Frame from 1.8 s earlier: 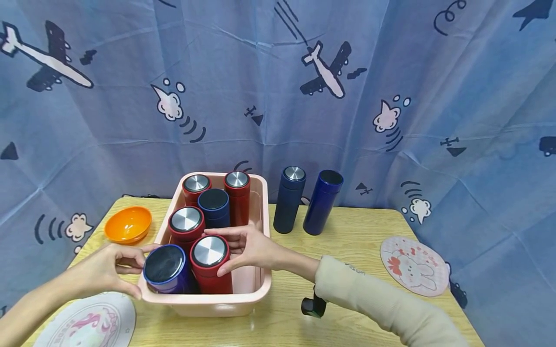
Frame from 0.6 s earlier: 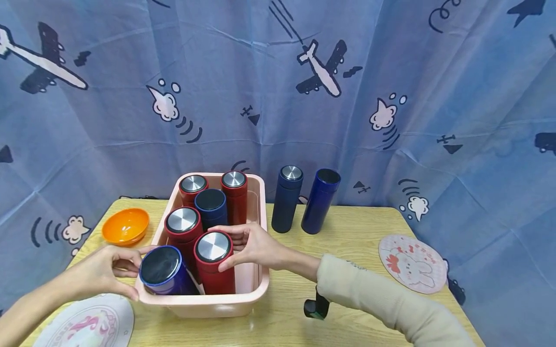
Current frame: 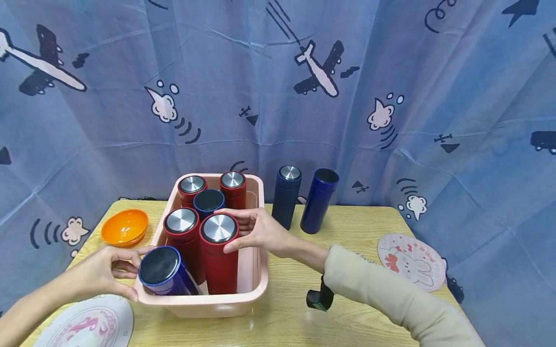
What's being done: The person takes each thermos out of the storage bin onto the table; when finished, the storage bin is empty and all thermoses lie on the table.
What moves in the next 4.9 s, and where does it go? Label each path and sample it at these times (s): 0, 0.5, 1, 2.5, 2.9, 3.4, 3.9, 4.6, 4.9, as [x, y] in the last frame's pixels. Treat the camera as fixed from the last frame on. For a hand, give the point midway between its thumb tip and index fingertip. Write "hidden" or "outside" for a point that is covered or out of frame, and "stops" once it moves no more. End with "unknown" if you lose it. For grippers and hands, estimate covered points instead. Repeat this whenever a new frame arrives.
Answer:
matte red thermos with silver lid: [221, 253] [223, 252] [226, 251] [233, 237] [234, 232] [237, 228] [243, 213] [270, 201] [289, 204]
right hand: [230, 229] [232, 226] [236, 224] [243, 204] [247, 198] [248, 193] [256, 174] [288, 156] [308, 162]

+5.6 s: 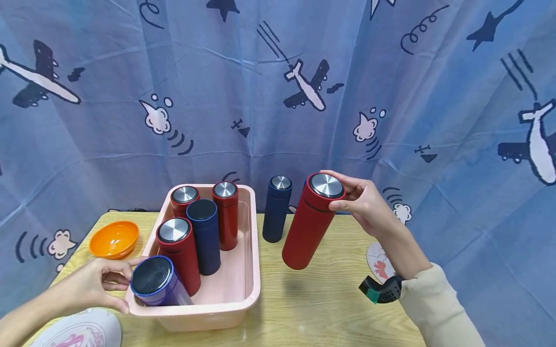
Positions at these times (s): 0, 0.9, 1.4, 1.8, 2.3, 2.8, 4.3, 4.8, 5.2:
matte red thermos with silver lid: [311, 222] [335, 230] [342, 228] [343, 226] [338, 216] [334, 211] stops
right hand: [332, 187] [357, 206] [362, 205] [363, 201] [358, 194] [355, 190] [391, 212] [379, 220] [349, 218]

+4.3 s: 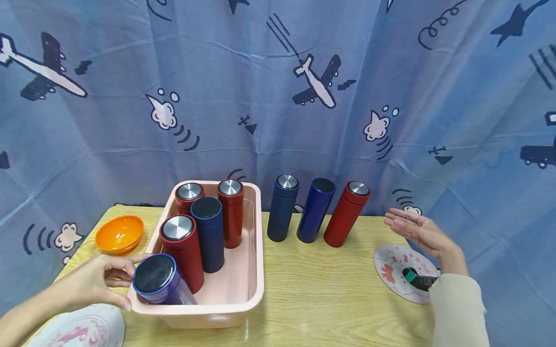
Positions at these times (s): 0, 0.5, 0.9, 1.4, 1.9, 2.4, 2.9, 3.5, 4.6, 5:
glossy red thermos with silver lid: [232, 214] [232, 214] [232, 214] [232, 214] [232, 214] [232, 214] [232, 214] [235, 216] [240, 215] [242, 207]
right hand: [401, 216] [389, 224] [358, 221] [314, 207] [271, 200] [249, 191] [240, 189] [244, 193] [255, 187] [258, 176]

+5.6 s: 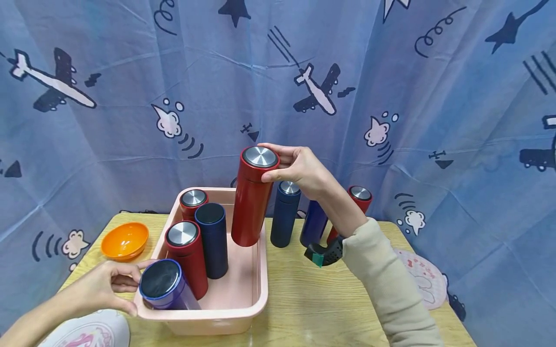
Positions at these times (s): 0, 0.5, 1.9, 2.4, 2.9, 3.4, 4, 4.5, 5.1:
glossy red thermos with silver lid: [253, 197] [277, 193] [311, 223] [309, 234] [308, 242] [303, 243] [294, 241] [289, 239] [287, 238]
right hand: [269, 161] [295, 157] [330, 195] [328, 208] [324, 217] [320, 218] [311, 217] [305, 217] [302, 215]

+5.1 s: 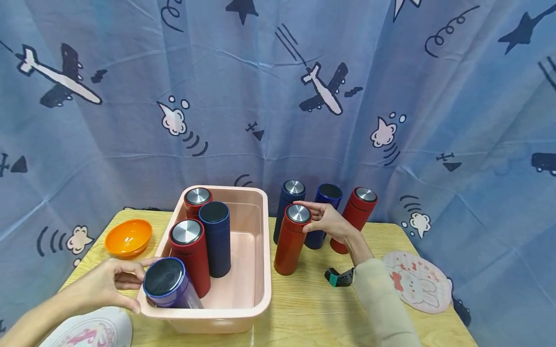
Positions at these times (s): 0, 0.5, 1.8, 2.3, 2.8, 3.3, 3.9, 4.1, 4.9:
right hand: [307, 215] [306, 213] [333, 218] [344, 223] [339, 231] [326, 239] [290, 239] [279, 234] [245, 215]

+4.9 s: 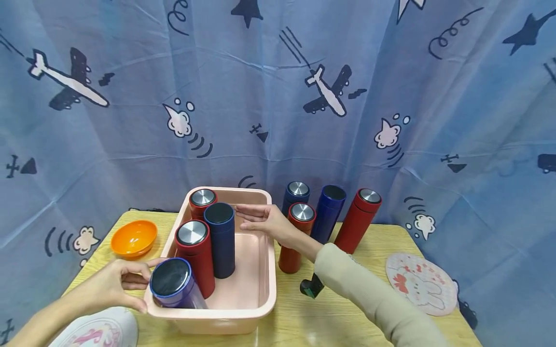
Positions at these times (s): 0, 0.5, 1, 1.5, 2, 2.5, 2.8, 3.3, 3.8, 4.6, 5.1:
matte navy thermos with black top: [222, 240] [222, 240] [222, 239] [222, 240] [222, 239] [229, 242] [233, 246] [238, 250] [241, 250] [246, 246] [250, 235]
right hand: [249, 216] [239, 213] [234, 213] [232, 214] [232, 215] [237, 216] [242, 218] [248, 221] [252, 219] [259, 216] [265, 202]

